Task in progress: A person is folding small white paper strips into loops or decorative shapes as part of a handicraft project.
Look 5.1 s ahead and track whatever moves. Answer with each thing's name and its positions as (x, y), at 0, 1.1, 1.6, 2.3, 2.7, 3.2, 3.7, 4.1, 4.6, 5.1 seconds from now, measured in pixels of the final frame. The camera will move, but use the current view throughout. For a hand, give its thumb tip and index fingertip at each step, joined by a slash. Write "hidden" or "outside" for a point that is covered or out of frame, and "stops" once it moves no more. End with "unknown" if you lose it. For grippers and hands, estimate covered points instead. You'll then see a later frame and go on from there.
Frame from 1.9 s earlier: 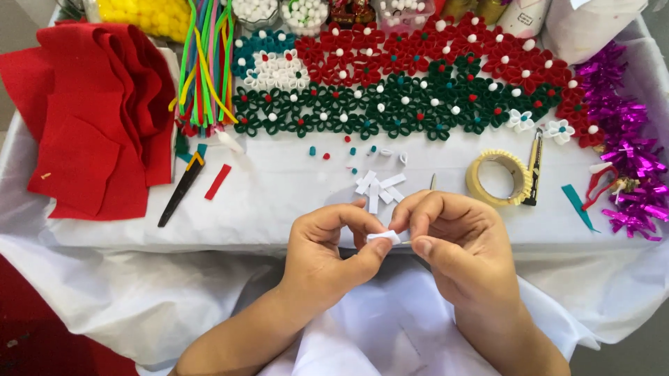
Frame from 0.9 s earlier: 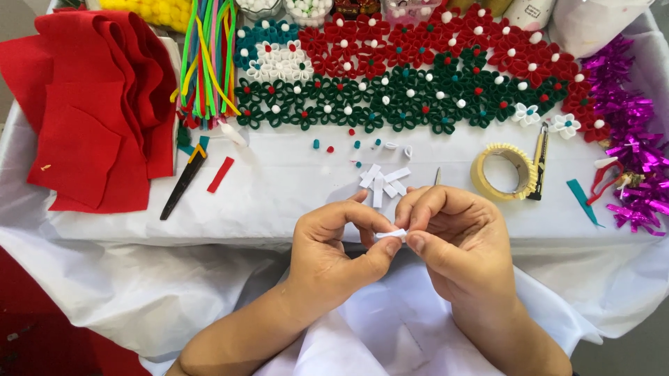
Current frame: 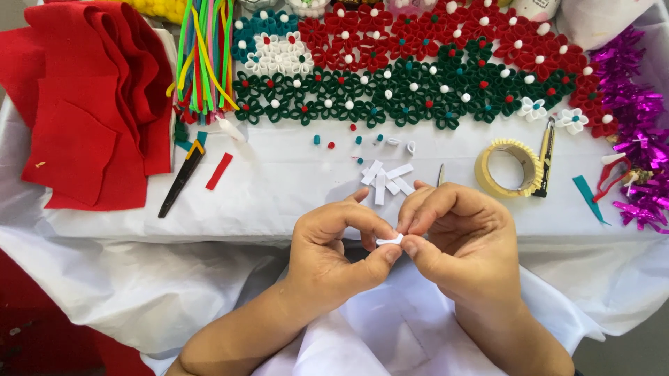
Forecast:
small white paper strip: (390, 240) (392, 242) (393, 257) (392, 257) (384, 249) (383, 260) (387, 275) (380, 265) (401, 221) (404, 186)
left hand: (397, 249)/(387, 241) (393, 255)/(387, 235) (388, 259)/(382, 254) (394, 252)/(388, 258) (394, 255)/(390, 257) (370, 271)/(384, 277) (383, 271)/(385, 272) (374, 270)/(371, 266) (362, 240)/(347, 215) (357, 191)/(355, 181)
right hand: (402, 238)/(418, 234) (395, 239)/(411, 250) (397, 262)/(400, 255) (407, 256)/(408, 257) (408, 253)/(405, 263) (401, 268)/(406, 269) (394, 270)/(415, 260) (401, 263)/(396, 272) (412, 218)/(419, 231) (418, 184)/(422, 178)

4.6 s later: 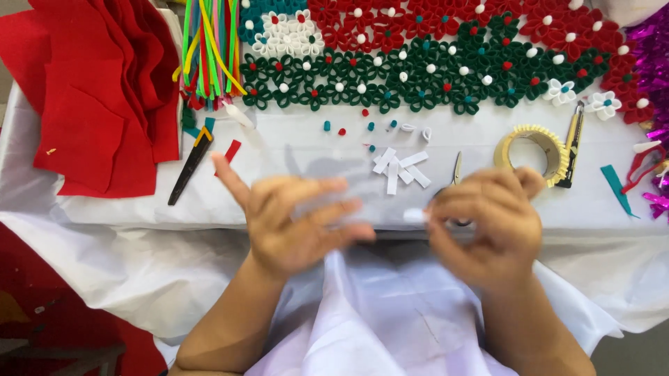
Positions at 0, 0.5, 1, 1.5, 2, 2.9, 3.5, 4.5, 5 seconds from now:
small white paper strip: (415, 215) (418, 176) (418, 167) (427, 156) (431, 152) (438, 143) stops
small white paper strip: (385, 160) (385, 160) (380, 152) (357, 145) (354, 154) (388, 184) (393, 236) (384, 240) (423, 262)
left hand: (373, 233)/(359, 207) (368, 181)/(367, 170) (370, 166)/(371, 164) (343, 156)/(346, 159) (338, 157)/(342, 160) (368, 187)/(374, 184) (387, 248)/(391, 231) (390, 241)/(371, 227) (335, 291)/(346, 262)
right hand: (426, 211)/(434, 225) (433, 174)/(438, 167) (421, 180)/(425, 174) (445, 158)/(442, 154) (425, 176)/(418, 175) (406, 192)/(425, 150) (401, 228)/(435, 182) (396, 252)/(428, 196) (441, 264)/(466, 227)

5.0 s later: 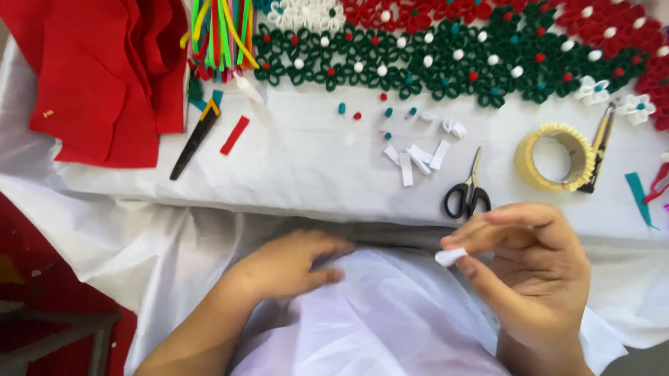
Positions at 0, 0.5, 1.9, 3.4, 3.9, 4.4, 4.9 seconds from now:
small white paper strip: (451, 256) (402, 320) (441, 236) (369, 177) (412, 208) (421, 225) (421, 230)
left hand: (340, 277)/(352, 249) (335, 315)/(363, 288) (437, 244)/(432, 232) (369, 181)/(361, 176) (417, 217)/(412, 205) (425, 236)/(424, 222) (427, 244)/(424, 229)
right hand: (460, 258)/(491, 221) (401, 317)/(384, 283) (453, 245)/(513, 230) unknown

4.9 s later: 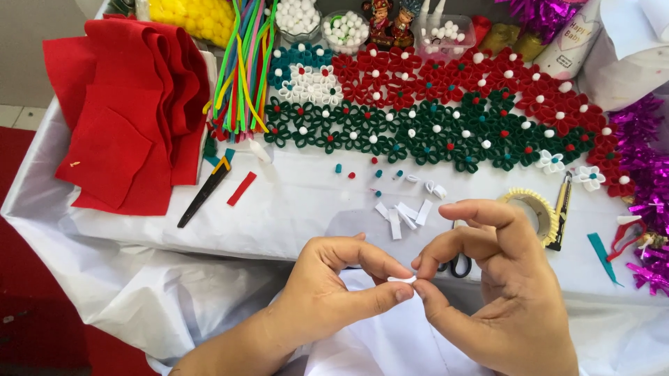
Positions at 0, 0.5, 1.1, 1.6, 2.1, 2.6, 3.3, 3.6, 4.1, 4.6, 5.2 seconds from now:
small white paper strip: (402, 280) (393, 278) (392, 293) (389, 314) (386, 336) (389, 330) (433, 282) (448, 193) (434, 195) stops
small white paper strip: (423, 212) (423, 212) (423, 212) (423, 212) (423, 212) (423, 212) (423, 212) (423, 212) (423, 212) (441, 202) (406, 251)
left hand: (408, 293)/(405, 280) (399, 284)/(392, 276) (401, 300)/(394, 293) (392, 321)/(398, 324) (381, 323)/(394, 321) (381, 321)/(376, 321) (385, 312)/(376, 268) (360, 240)/(343, 214) (358, 239)/(356, 221) (383, 251)/(381, 224) (396, 254)/(407, 229)
right hand: (418, 283)/(447, 215) (415, 297)/(441, 253) (412, 294)/(415, 294) (404, 317)/(429, 296) (395, 337)/(420, 272) (415, 334)/(427, 321) (449, 280)/(450, 281) (460, 198)/(463, 205) (442, 212)/(444, 210) (446, 210)/(446, 209) (408, 254)/(415, 261)

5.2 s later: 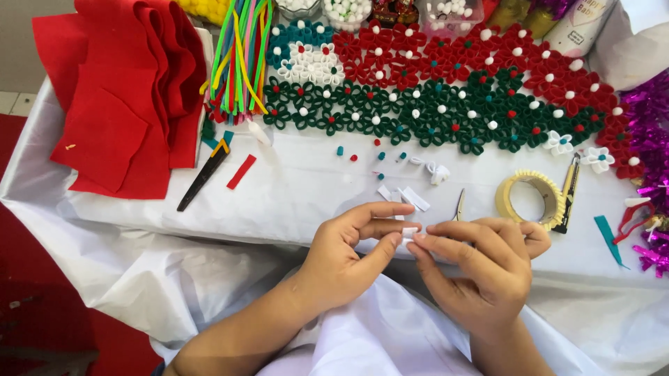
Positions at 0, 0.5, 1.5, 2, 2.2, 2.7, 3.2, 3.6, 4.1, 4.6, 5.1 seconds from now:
small white paper strip: (410, 233) (407, 240) (402, 236) (363, 211) (366, 213) (360, 214) (361, 215) (412, 236) (427, 265) (426, 265) (421, 268)
left hand: (399, 237)/(411, 211) (398, 249)/(409, 210) (399, 240)/(401, 238) (359, 218)/(360, 215) (361, 219)/(361, 216) (352, 218)/(355, 216) (352, 219)/(355, 215) (404, 241)/(401, 238) (417, 265)/(404, 269) stops
right hand: (412, 236)/(420, 243) (411, 236)/(418, 237) (475, 227)/(482, 220) unknown

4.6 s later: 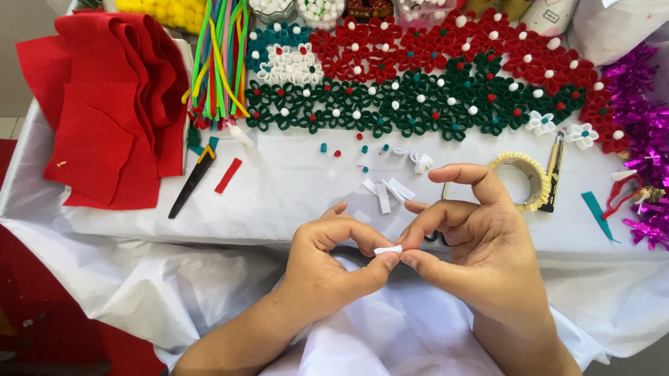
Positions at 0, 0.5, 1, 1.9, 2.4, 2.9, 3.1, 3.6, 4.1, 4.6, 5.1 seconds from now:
small white paper strip: (388, 251) (385, 254) (386, 253) (377, 265) (375, 266) (377, 288) (380, 289) (378, 269) (379, 251) (409, 186) (408, 185)
left hand: (395, 258)/(386, 261) (390, 258)/(382, 258) (391, 260)/(385, 255) (387, 267)/(380, 265) (384, 264)/(378, 266) (382, 278)/(378, 279) (383, 280)/(379, 278) (378, 269)/(378, 266) (379, 264)/(374, 239) (347, 205)/(344, 182) (376, 214)/(378, 201)
right hand: (404, 256)/(433, 180) (405, 265)/(441, 196) (400, 260)/(463, 233) (398, 274)/(461, 247) (397, 269)/(452, 255) (394, 283)/(444, 237) (391, 288)/(446, 235) (397, 272)/(414, 228) (383, 250)/(388, 248) (416, 184)/(419, 184) (423, 192)/(417, 185)

